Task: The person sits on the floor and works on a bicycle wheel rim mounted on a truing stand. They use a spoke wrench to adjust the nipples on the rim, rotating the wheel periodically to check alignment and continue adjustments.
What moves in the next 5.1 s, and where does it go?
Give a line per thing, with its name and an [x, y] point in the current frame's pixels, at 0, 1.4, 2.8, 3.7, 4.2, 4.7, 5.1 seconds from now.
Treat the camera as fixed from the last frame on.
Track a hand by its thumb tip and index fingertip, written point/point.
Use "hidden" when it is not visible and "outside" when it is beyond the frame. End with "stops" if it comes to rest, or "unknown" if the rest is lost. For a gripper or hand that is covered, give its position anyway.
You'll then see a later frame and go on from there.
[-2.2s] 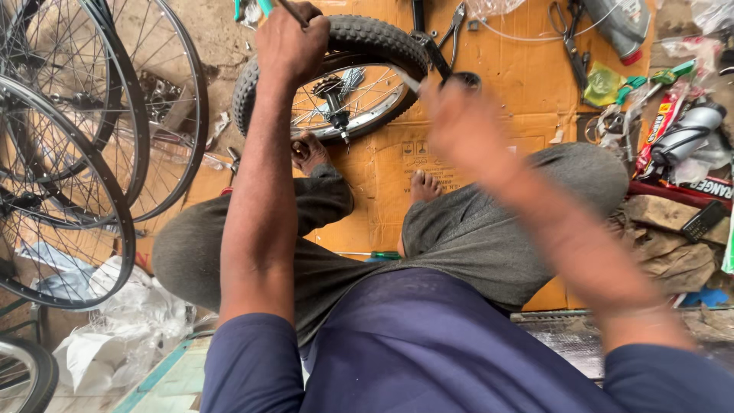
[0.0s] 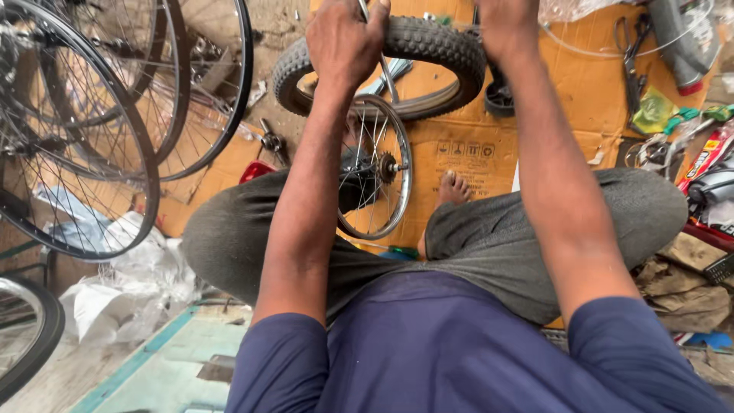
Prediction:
small silver spoked wheel rim: [365, 169] [371, 146] [449, 53] [470, 46] [455, 85] [405, 134] [442, 95]
black knobby bicycle tire: [378, 67] outside hidden outside stops
long green-handled screwdriver: [383, 67] outside [340, 26] stops
left hand: [379, 1]/[360, 18] outside [450, 61]/[436, 37] [449, 56]/[435, 35] [433, 78]/[423, 42] [433, 84]/[417, 89] [466, 120]/[455, 82]
right hand: [460, 6]/outside [345, 188]/[345, 160] [672, 97]/[677, 86] [495, 156]/[496, 131] [520, 156]/[525, 143] [569, 132]/[572, 126] [503, 105]/[518, 101]

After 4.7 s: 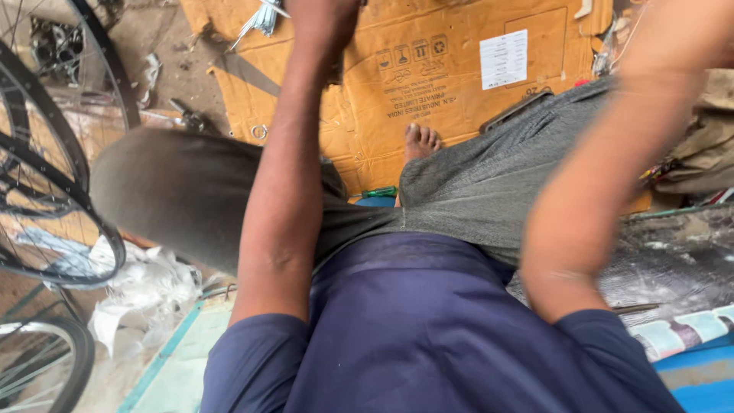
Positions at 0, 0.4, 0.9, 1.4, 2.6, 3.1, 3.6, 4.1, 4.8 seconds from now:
small silver spoked wheel rim: [335, 63] outside [400, 10] outside outside outside outside outside outside
left hand: outside [402, 21]/outside [428, 51]/outside outside [385, 62]/[381, 52] [369, 38]/[361, 26] outside outside outside

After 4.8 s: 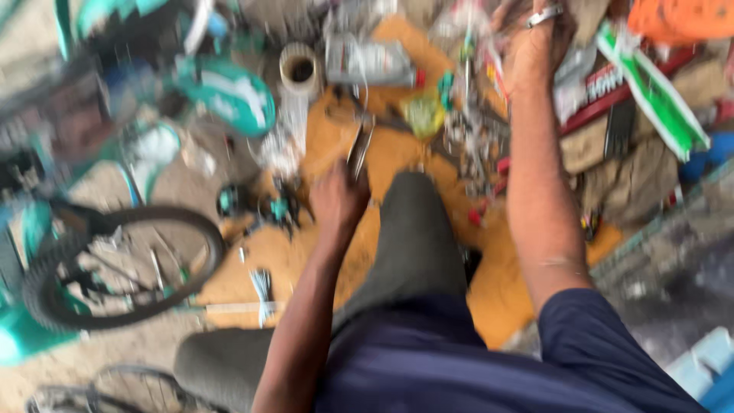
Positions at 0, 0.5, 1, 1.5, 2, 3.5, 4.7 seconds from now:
small silver spoked wheel rim: [359, 149] [351, 182] [341, 191] [296, 217] [245, 361] [269, 374] [270, 385]
round metal spoke wrench: [545, 16] [557, 31] [575, 53] [603, 88] [375, 287] [331, 341] [320, 357]
teal truing stand with wooden base: hidden hidden outside [445, 227] [324, 341] [286, 390] outside
left hand: [360, 169]/[349, 170] [352, 199]/[336, 192] [344, 209]/[327, 198] [301, 234]/[284, 240] [254, 375]/[240, 383] outside outside

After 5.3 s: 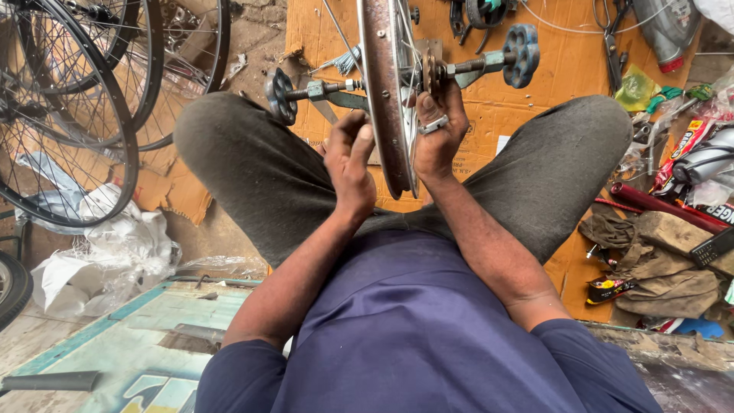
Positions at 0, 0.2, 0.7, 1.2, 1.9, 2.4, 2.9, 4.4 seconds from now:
small silver spoked wheel rim: [388, 86] [393, 85] [378, 83] [382, 85] [380, 92] [379, 94] [381, 87] [373, 82]
round metal spoke wrench: [434, 125] [432, 126] [522, 135] [578, 53] [592, 40] [652, 58] [645, 56] [577, 72]
teal truing stand with wooden base: [396, 103] [396, 103] [411, 94] [417, 95] [419, 99] [416, 100] [422, 92] [430, 91]
left hand: [365, 131]/[362, 114] [390, 120]/[381, 101] [389, 104]/[392, 108] [379, 107]/[383, 100] [378, 113]/[389, 114] [381, 111]/[388, 111] [377, 105]/[388, 102] [378, 112]/[386, 117]
right hand: [426, 94]/[427, 71] [427, 93]/[423, 73] [513, 90]/[509, 75] [592, 22]/[541, 23] [606, 13]/[573, 11] [626, 25]/[572, 17] [649, 22]/[606, 26] [593, 29]/[543, 17]

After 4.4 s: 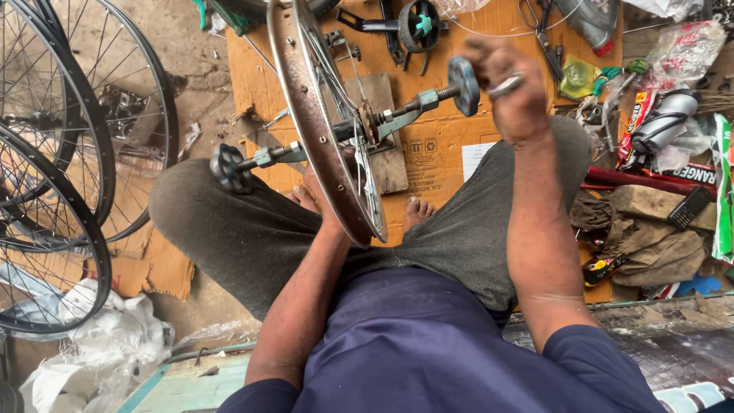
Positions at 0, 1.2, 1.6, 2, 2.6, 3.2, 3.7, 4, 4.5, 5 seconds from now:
small silver spoked wheel rim: [327, 124] [335, 125] [339, 124] [338, 125] [351, 123] [353, 87] [338, 88] [355, 98] [367, 79] [367, 79]
round metal spoke wrench: [506, 86] [499, 69] [496, 74] [516, 92] [469, 79] [473, 114] [503, 83] [469, 82] [466, 68] [482, 89]
left hand: [338, 150]/[346, 153] [340, 143]/[340, 136] [347, 145]/[345, 145] [341, 144]/[342, 142] [352, 140]/[351, 149] [327, 101]/[344, 101] [307, 115]/[330, 116] [333, 109]/[344, 107] [274, 104]/[267, 94] [269, 48]/[258, 38]
right hand: [509, 49]/[465, 42] [502, 55]/[471, 66] [488, 50]/[466, 66] [518, 64]/[481, 69] [462, 65]/[452, 64] [463, 91]/[473, 67] [490, 65]/[481, 51] [465, 79]/[450, 88] [454, 76]/[454, 75] [469, 65]/[463, 74]

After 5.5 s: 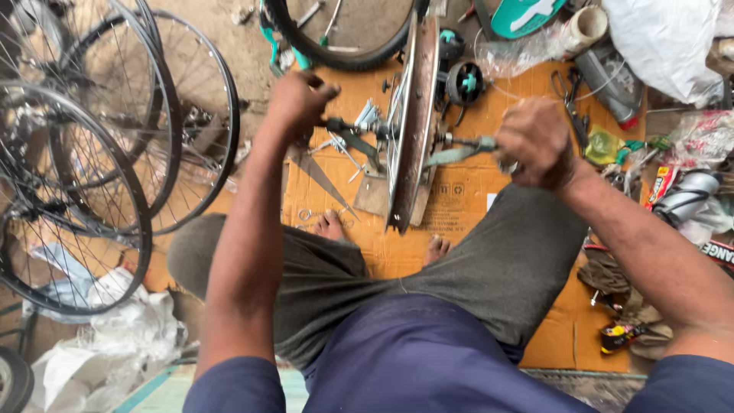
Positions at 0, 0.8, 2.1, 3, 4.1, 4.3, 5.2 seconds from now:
small silver spoked wheel rim: [413, 124] [413, 124] [413, 99] [387, 159] [447, 193] stops
round metal spoke wrench: [509, 166] [493, 150] [469, 132] [529, 119] [435, 144] [437, 147] [426, 156]
teal truing stand with wooden base: [396, 166] [401, 169] [412, 175] stops
left hand: [337, 88]/[324, 91] [322, 94]/[308, 79] [319, 126]/[308, 111] [379, 183]/[376, 161] [402, 187]/[417, 194] [406, 185]/[423, 190] [395, 175]/[413, 182]
right hand: [493, 150]/[500, 136] [483, 133]/[492, 130] [473, 135]/[467, 140] [540, 118]/[543, 102] [449, 152]/[444, 137] [452, 151]/[444, 138] [440, 159]/[433, 147]

